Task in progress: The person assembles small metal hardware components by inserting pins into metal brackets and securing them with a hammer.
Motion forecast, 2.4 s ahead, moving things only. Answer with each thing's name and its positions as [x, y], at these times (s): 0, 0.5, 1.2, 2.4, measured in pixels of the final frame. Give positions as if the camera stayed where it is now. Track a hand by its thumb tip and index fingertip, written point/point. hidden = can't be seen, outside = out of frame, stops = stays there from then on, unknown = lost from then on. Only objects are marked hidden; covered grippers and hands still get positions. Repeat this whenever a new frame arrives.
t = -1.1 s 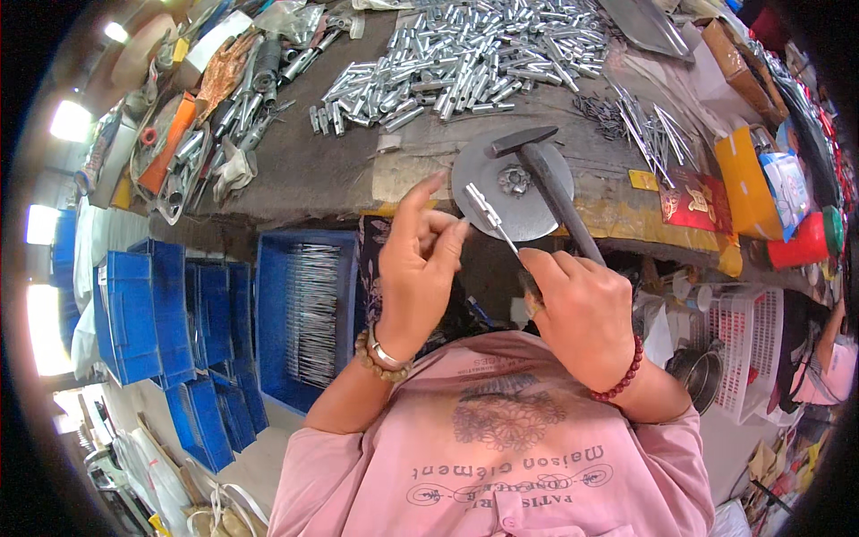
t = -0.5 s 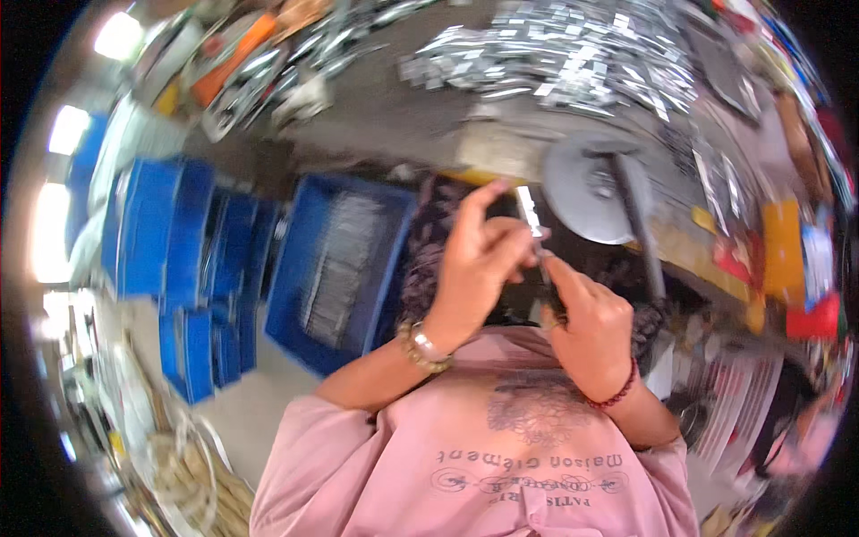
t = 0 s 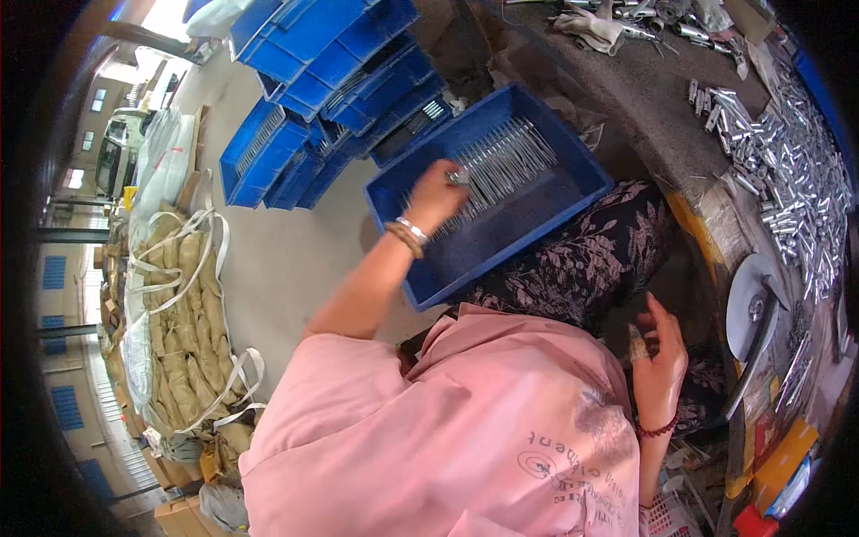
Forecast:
silver metal bracket and rod assembly: [459, 179] [412, 227] hidden hidden
left hand: [465, 192]/[456, 173] [395, 212]/[393, 213] [413, 136]/[413, 138] [732, 159]/[733, 138]
right hand: [637, 344]/[651, 293] [625, 345]/[631, 303] [618, 343]/[626, 314] [762, 397]/[767, 397]

